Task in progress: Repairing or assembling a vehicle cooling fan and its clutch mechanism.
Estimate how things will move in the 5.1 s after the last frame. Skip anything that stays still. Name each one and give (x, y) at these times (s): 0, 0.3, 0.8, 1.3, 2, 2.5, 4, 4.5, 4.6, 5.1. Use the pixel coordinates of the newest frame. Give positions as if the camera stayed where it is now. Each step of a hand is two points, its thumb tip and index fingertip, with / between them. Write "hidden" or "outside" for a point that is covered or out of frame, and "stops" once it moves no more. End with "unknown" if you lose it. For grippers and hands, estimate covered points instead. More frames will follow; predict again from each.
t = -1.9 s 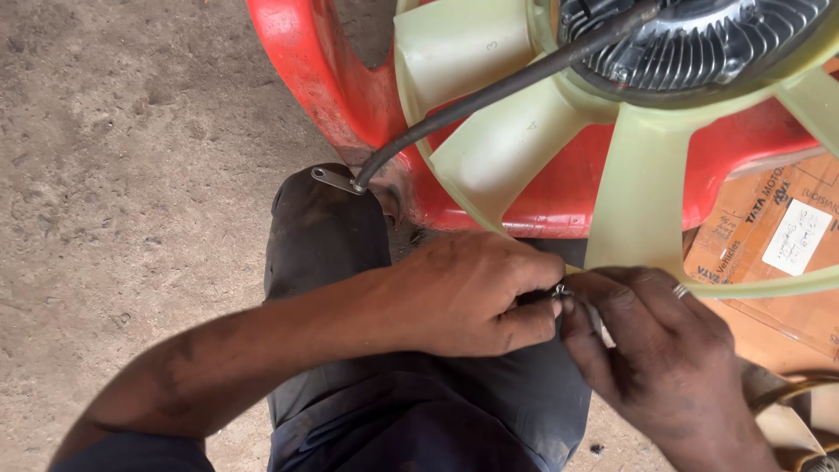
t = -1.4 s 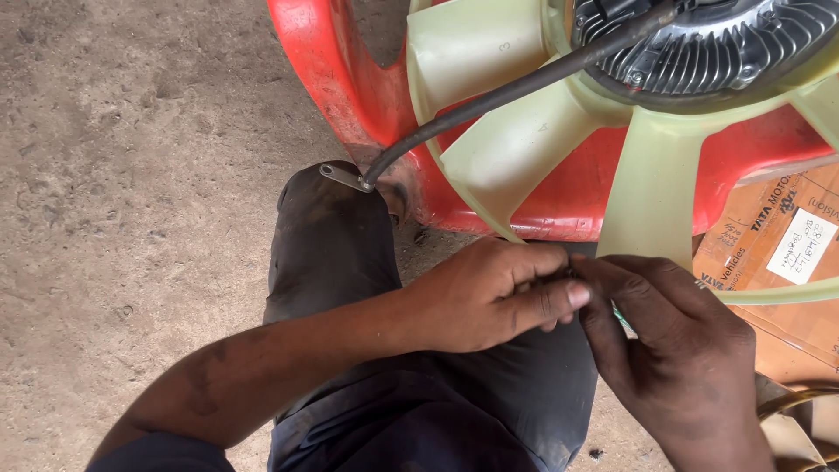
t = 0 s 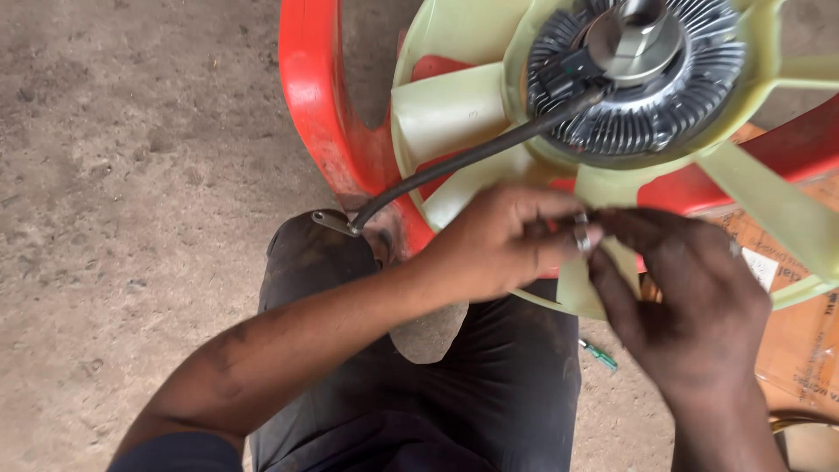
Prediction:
small metal hose clamp: (582, 236) (519, 77) (560, 67) (574, 63) (598, 55) hidden (612, 57) (603, 70) stops
black rubber hose with metal end bracket: (469, 157) (469, 157) (469, 157) (502, 138) (569, 85) (576, 86) (584, 79) (568, 87) stops
left hand: (592, 244)/(599, 237) (532, 84)/(540, 63) (560, 84)/(551, 89) (573, 79)/(564, 93) (590, 109)/(584, 52) (587, 96)/(585, 50) (588, 100)/(586, 55) (586, 100)/(581, 64) stops
right hand: (595, 248)/(613, 218) (633, 152)/(661, 135) (603, 119)/(617, 73) (606, 82)/(626, 63) (604, 64)/(633, 52) (608, 52)/(635, 53) (618, 87)/(650, 48) (611, 96)/(619, 65) (609, 96)/(619, 67) (617, 95)/(617, 54)

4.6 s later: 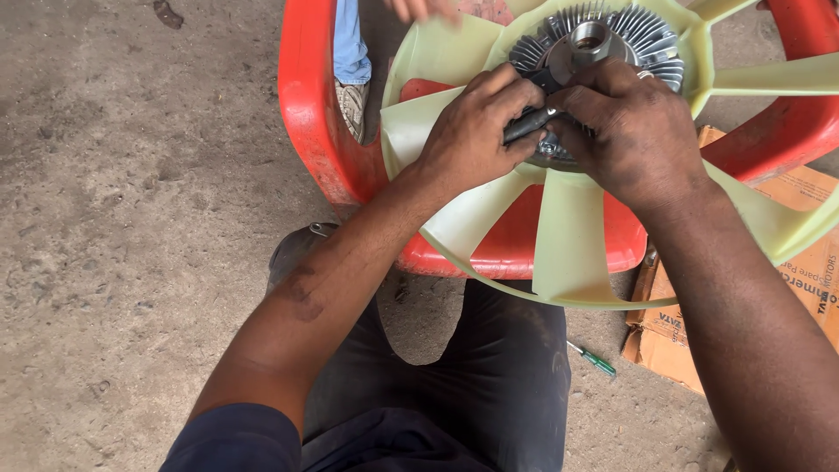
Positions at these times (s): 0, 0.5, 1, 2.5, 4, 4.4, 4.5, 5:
left hand: (540, 136)/(534, 106) (539, 137)/(534, 108) (540, 136)/(537, 109) (533, 135)/(529, 109) (544, 143)/(540, 112) (544, 140)/(534, 98) (539, 142)/(526, 89) (546, 144)/(525, 94)
right hand: (558, 132)/(563, 108) (565, 131)/(560, 99) (563, 148)/(554, 96) (549, 130)/(563, 93) (562, 144)/(564, 104) stops

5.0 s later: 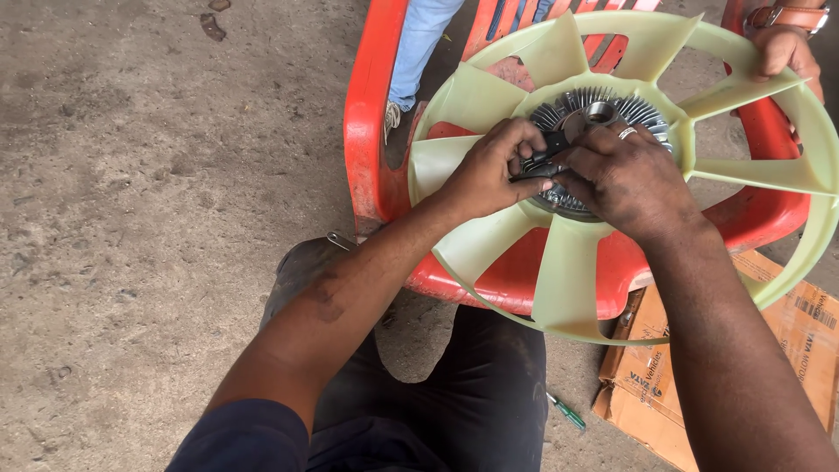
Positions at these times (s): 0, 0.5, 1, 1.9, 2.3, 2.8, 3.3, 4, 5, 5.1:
small metal hose clamp: (561, 167) (563, 167) (565, 168) (566, 162) (564, 169) (570, 164) (575, 178) stops
black rubber hose with metal end bracket: (535, 172) (437, 204) (543, 174) (492, 193) (487, 200) (493, 205) (499, 209) (483, 212) (494, 211) (493, 213)
left hand: (549, 189)/(536, 145) (550, 186)/(549, 157) (538, 183)/(544, 163) (558, 146)/(520, 174) (568, 157)/(565, 166) (569, 159)/(570, 173) (577, 167)/(572, 166) (574, 170)/(562, 163) (570, 165)/(569, 168) (568, 167)/(569, 165)
right hand: (561, 188)/(567, 166) (572, 190)/(571, 175) (571, 186)/(573, 164) (579, 196)/(572, 182) (583, 192)/(577, 178) (588, 187)/(585, 167) (588, 196)/(595, 163) (587, 191)/(583, 170) stops

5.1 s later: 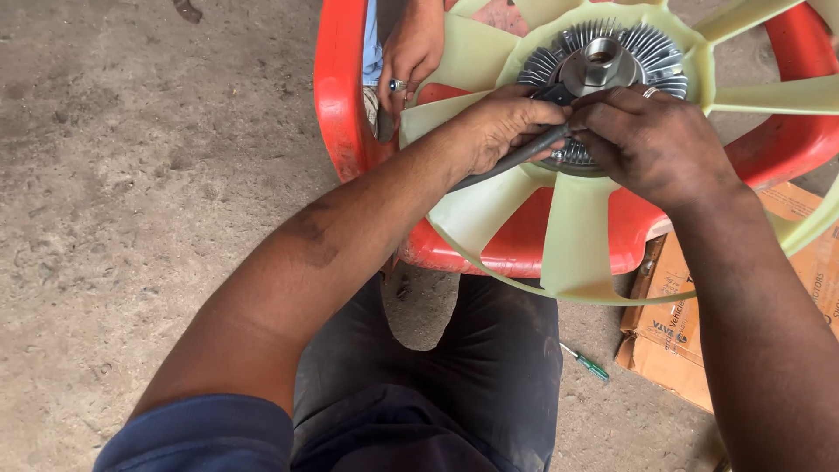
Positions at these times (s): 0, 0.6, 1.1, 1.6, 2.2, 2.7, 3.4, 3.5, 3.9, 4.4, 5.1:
small metal hose clamp: (568, 126) (573, 121) (566, 106) (557, 117) (554, 106) (555, 104) (550, 113) stops
black rubber hose with metal end bracket: (488, 173) (519, 152) (417, 182) (430, 170) (432, 164) (434, 163) (432, 166) stops
left hand: (566, 114)/(568, 112) (575, 107)/(551, 99) (554, 142)/(546, 85) (549, 133)/(559, 97) (546, 128)/(540, 93) (544, 129)/(546, 93) (543, 132)/(549, 100) (543, 132)/(549, 98) (544, 132)/(545, 71) (544, 131)/(544, 87) (541, 130)/(550, 94)
right hand: (584, 142)/(582, 117) (576, 142)/(593, 121) (574, 123)/(590, 118) (571, 126)/(589, 112) (569, 120)/(583, 119) (572, 120)/(577, 107) (564, 131)/(578, 101) (562, 132)/(577, 103) (549, 141)/(561, 108) (560, 129)/(567, 108) (559, 126)/(575, 113)

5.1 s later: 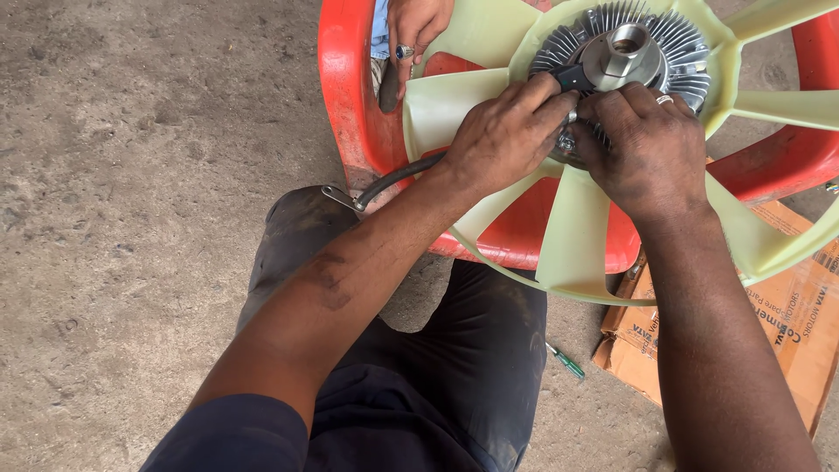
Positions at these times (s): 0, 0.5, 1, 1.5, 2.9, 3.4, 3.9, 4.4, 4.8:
small metal hose clamp: (572, 115) (570, 112) (567, 117) (569, 117) (571, 116) (569, 118) (557, 112) (545, 107) (535, 103)
black rubber hose with metal end bracket: (430, 161) (428, 162) (429, 162) (430, 162) (419, 165) (546, 123) (537, 120) (543, 108) (550, 102)
left hand: (555, 132)/(570, 94) (550, 136)/(570, 86) (555, 136)/(564, 99) (559, 135)/(563, 100) (553, 125)/(569, 94) (559, 139)/(566, 102) (566, 126)/(553, 102) (555, 121)/(550, 79) (548, 116)/(534, 94)
right hand: (575, 130)/(594, 118) (577, 129)/(597, 121) (573, 133)/(596, 120) (574, 134)/(596, 123) (578, 129)/(595, 108) (569, 138)/(594, 105) (570, 130)/(586, 123) (557, 127)/(577, 100) (548, 122)/(582, 92)

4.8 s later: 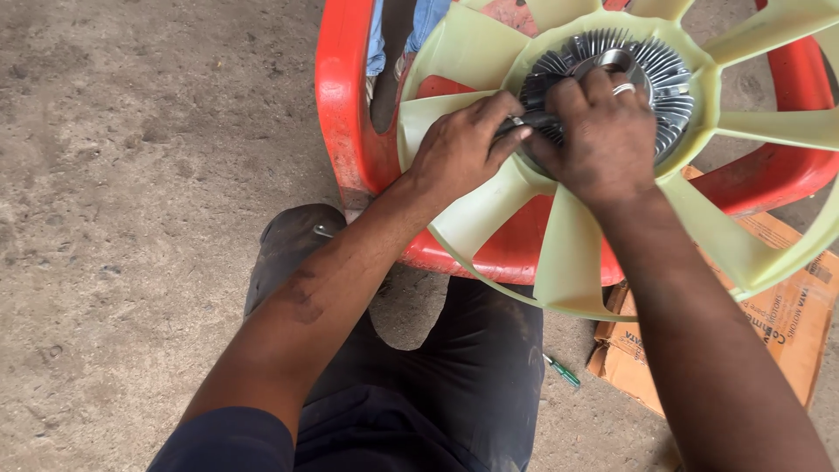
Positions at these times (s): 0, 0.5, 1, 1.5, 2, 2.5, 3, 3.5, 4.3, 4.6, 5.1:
small metal hose clamp: (516, 122) (513, 131) (510, 140) (518, 143) (511, 135) (509, 125) (515, 126) (508, 123) (508, 136) (501, 156) (488, 200)
black rubber hose with metal end bracket: (531, 121) (530, 119) (492, 150) (490, 154) (446, 176) (448, 175) (451, 177) (459, 183) (515, 145) (452, 172) (456, 157)
left hand: (530, 133)/(515, 114) (522, 126)/(511, 112) (504, 131)/(508, 130) (512, 131)/(514, 140) (512, 131)/(519, 136) (505, 123)/(521, 126) (508, 123)/(517, 128) (502, 126)/(512, 123) (504, 139)/(504, 130) (448, 94)/(464, 102) (487, 199)/(498, 187)
right hand: (530, 139)/(561, 111) (521, 140)/(564, 102) (525, 155)/(566, 107) (518, 156)/(530, 135) (514, 153)/(515, 133) (513, 131)/(511, 124) (512, 153)/(519, 123) (513, 146)/(522, 115) (511, 150)/(526, 125) (508, 141)/(522, 122) (511, 229)/(519, 208)

